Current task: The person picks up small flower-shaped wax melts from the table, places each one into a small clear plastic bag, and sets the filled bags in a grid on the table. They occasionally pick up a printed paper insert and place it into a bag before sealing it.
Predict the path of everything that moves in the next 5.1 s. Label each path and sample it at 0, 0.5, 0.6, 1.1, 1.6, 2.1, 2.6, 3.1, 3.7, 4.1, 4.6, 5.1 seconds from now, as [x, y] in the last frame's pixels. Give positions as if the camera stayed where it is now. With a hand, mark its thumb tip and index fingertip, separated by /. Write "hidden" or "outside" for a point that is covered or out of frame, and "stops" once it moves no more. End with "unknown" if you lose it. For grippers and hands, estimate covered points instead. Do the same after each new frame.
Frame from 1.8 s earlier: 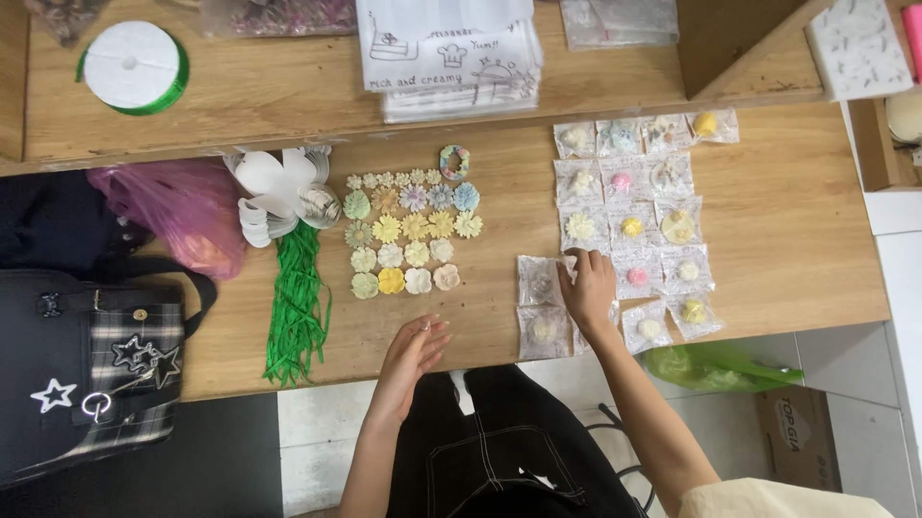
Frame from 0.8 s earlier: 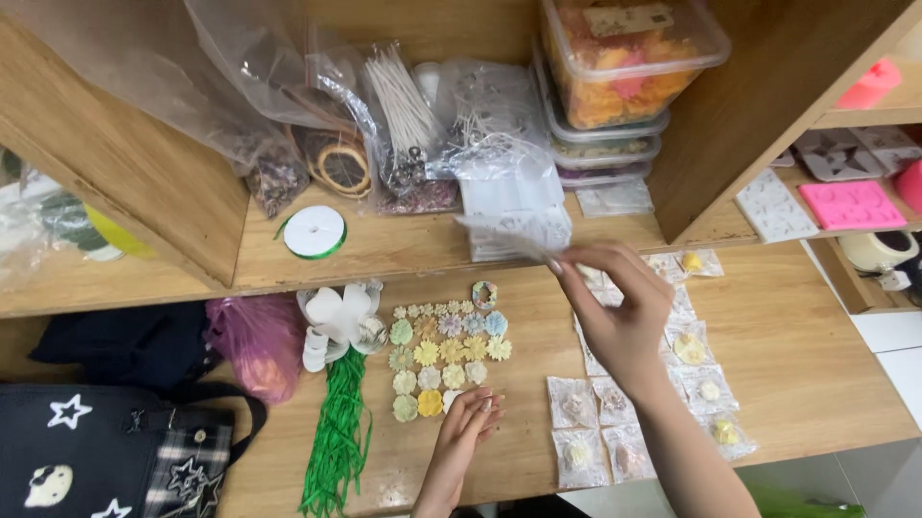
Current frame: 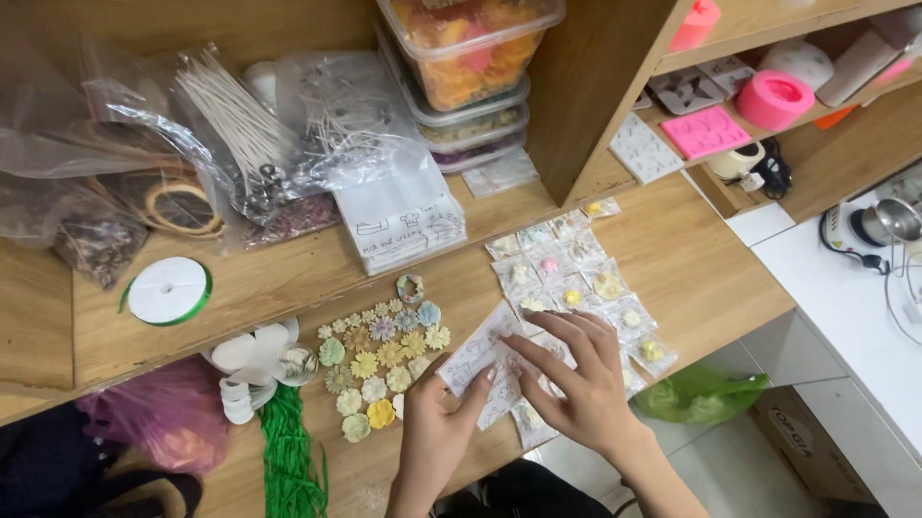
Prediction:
small clear printed plastic bag: [493, 363] [492, 420] [492, 422] [497, 358] [473, 345] [483, 338] [465, 344] [449, 354] [441, 375] [434, 394] [397, 439] outside
left hand: [488, 375]/[488, 365] [501, 426]/[487, 425] [499, 427]/[481, 434] [457, 358]/[415, 325] [497, 352]/[445, 318] [467, 356]/[420, 309] [479, 356]/[422, 315] [440, 371]/[404, 322] [444, 397]/[399, 339] [404, 379]/[396, 365] [362, 429]/[375, 413] outside
right hand: [523, 367]/[509, 337] [521, 386]/[510, 377] [521, 380]/[516, 375] [543, 345]/[561, 340] [515, 360]/[503, 333] [501, 376]/[487, 350] [493, 371]/[488, 356] [482, 357]/[490, 357] [463, 362]/[474, 361] [449, 380]/[457, 375] [450, 361]/[454, 339] [447, 354]/[452, 322]

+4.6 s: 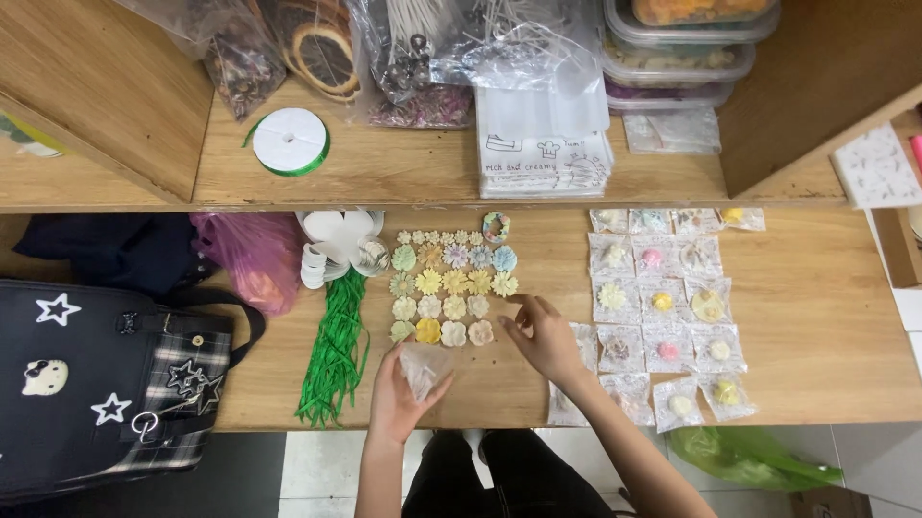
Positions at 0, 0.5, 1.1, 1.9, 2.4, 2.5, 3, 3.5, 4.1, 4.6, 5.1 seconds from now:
pale yellow flower wax melt: [504, 283] [504, 297] [487, 320] [477, 361] [495, 348] [490, 349] [486, 347] [493, 354] [500, 346] [497, 350] [523, 363]
small clear printed plastic bag: [424, 368] [355, 478] [389, 389] [448, 321] [478, 326] [482, 330] [479, 321] [492, 341] [502, 336] [509, 352] [531, 363]
left hand: [397, 348]/[413, 338] [321, 464]/[344, 443] [352, 384]/[375, 366] [414, 308]/[444, 275] [447, 315]/[470, 287] [449, 311]/[476, 293] [459, 312]/[472, 273] [470, 327]/[500, 309] [474, 330]/[496, 323] [468, 329]/[493, 325] [465, 346]/[480, 331]
right hand: [502, 322]/[513, 303] [497, 311]/[514, 285] [489, 331]/[516, 299] [483, 385]/[531, 353] [495, 366]/[543, 337] [491, 381]/[534, 341] [504, 370]/[543, 343] [527, 357]/[538, 333] [538, 356]/[547, 362] [539, 402]/[534, 334] [545, 371]/[539, 356]

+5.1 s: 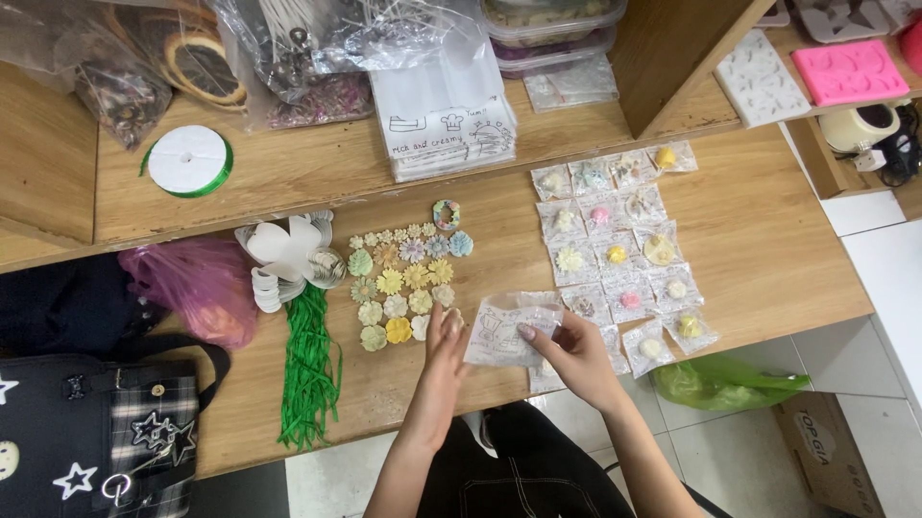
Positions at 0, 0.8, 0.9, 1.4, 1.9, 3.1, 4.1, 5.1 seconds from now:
pale yellow flower wax melt: [504, 331] [510, 358] [504, 363] [487, 372] [491, 364] [503, 341] [538, 275] [543, 268]
small clear printed plastic bag: [513, 329] [509, 363] [505, 370] [489, 379] [494, 367] [502, 344] [539, 274] [543, 267]
left hand: [446, 325]/[459, 311] [473, 328]/[476, 295] [468, 326]/[473, 297] [444, 333]/[463, 334] [474, 331]/[454, 287] [468, 337]/[489, 335] [410, 396]/[418, 387] [416, 381]/[418, 367]
right hand: [527, 335]/[519, 322] [533, 313]/[524, 299] [537, 315]/[527, 307] [547, 339]/[527, 340] [527, 340]/[540, 305] [524, 326]/[528, 324] [553, 275]/[552, 281] [523, 299]/[522, 267]

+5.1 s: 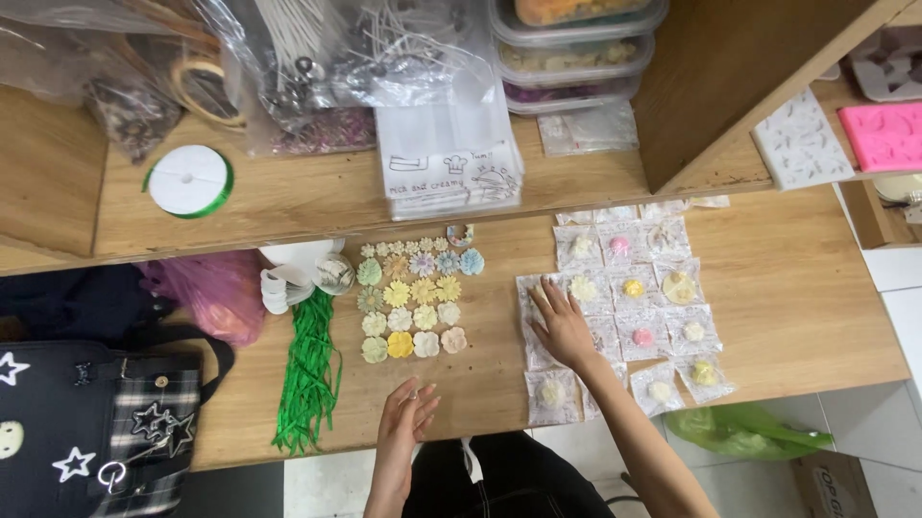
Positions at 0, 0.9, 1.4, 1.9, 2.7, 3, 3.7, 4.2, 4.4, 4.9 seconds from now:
small clear printed plastic bag: [448, 150] [467, 132] [527, 210] [525, 321] [499, 343] [472, 321] [498, 343] [515, 339] [498, 333] [489, 331]
left hand: [411, 398]/[415, 382] [469, 341]/[466, 309] [522, 335]/[492, 253] [523, 323]/[525, 285] [489, 340]/[495, 321] [473, 322]/[384, 281] [529, 354]/[481, 291] [534, 359]/[485, 299] [515, 343]/[479, 296] [488, 342]/[475, 313]
right hand: [528, 320]/[530, 287] [491, 191]/[487, 169] [594, 227]/[592, 225] [597, 337]/[622, 297] [577, 317]/[564, 302] [548, 318]/[547, 317] [539, 341]/[538, 305] [538, 346]/[532, 322] [522, 360]/[518, 340] [492, 399]/[474, 370]

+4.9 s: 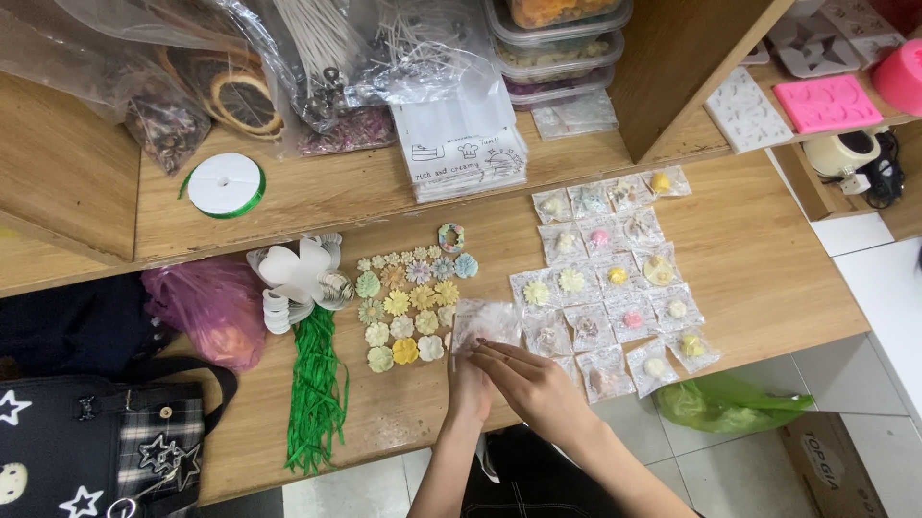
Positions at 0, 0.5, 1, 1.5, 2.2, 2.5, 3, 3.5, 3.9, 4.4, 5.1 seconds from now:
small clear printed plastic bag: [486, 327] [464, 325] [463, 332] [462, 334] [472, 344] [474, 347] [478, 339] [474, 325] [483, 316] [550, 318] [554, 308]
left hand: [483, 343]/[468, 318] [479, 337]/[434, 296] [470, 339]/[436, 291] [457, 350]/[436, 298] [449, 320]/[473, 325] [455, 328]/[478, 331] [446, 321]/[487, 327] [440, 312]/[481, 308] [449, 305]/[489, 308] [473, 291]/[486, 271] [480, 299]/[481, 273]
right hand: [497, 378]/[479, 353] [483, 356]/[479, 338] [484, 345]/[485, 337] [493, 332]/[499, 331] [486, 336]/[492, 333] [489, 337]/[491, 325] [492, 359]/[502, 293] [503, 348]/[515, 313] [511, 332]/[507, 317] [572, 344]/[571, 329] [575, 334]/[574, 319]

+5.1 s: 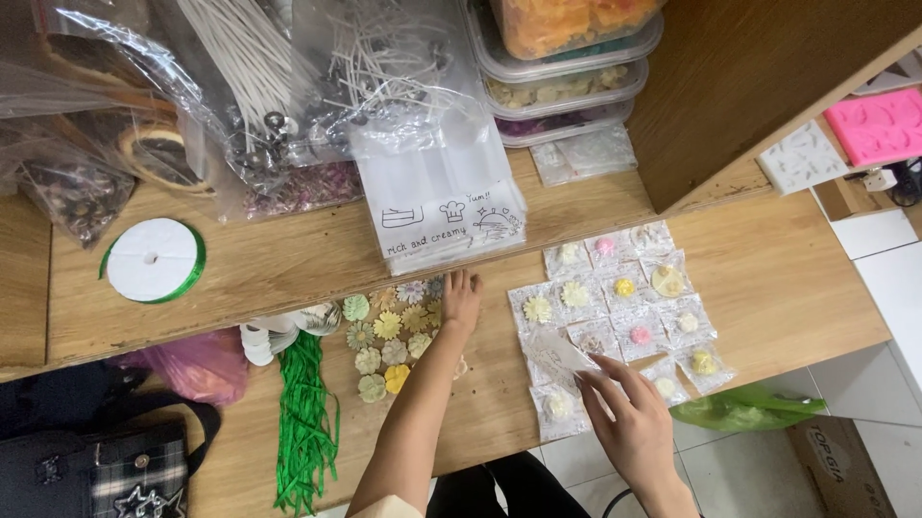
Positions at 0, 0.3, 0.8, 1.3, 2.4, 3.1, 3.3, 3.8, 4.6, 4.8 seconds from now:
blue flower wax melt: hidden hidden [470, 350] [473, 409] [459, 375] [470, 371] [468, 379] [476, 388] [495, 379] [503, 371]
small clear printed plastic bag: [560, 357] [553, 356] [532, 333] [476, 335] [476, 353] [494, 340] [506, 344] [515, 373] [508, 372] [517, 368]
left hand: [472, 302]/[473, 274] [464, 305]/[475, 274] [485, 356]/[457, 311] [499, 412]/[475, 362] [490, 379]/[455, 341] [461, 377]/[458, 339] [453, 386]/[457, 345] [458, 392]/[469, 349] [498, 423]/[502, 371] [511, 400]/[504, 360]
right hand: [585, 390]/[584, 373] [586, 391]/[584, 372] [557, 352]/[557, 340] [515, 362]/[505, 346] [517, 386]/[503, 367] [511, 396]/[495, 382] [510, 420]/[496, 409] [511, 444]/[488, 441] [531, 339]/[496, 331] [529, 334]/[493, 336]

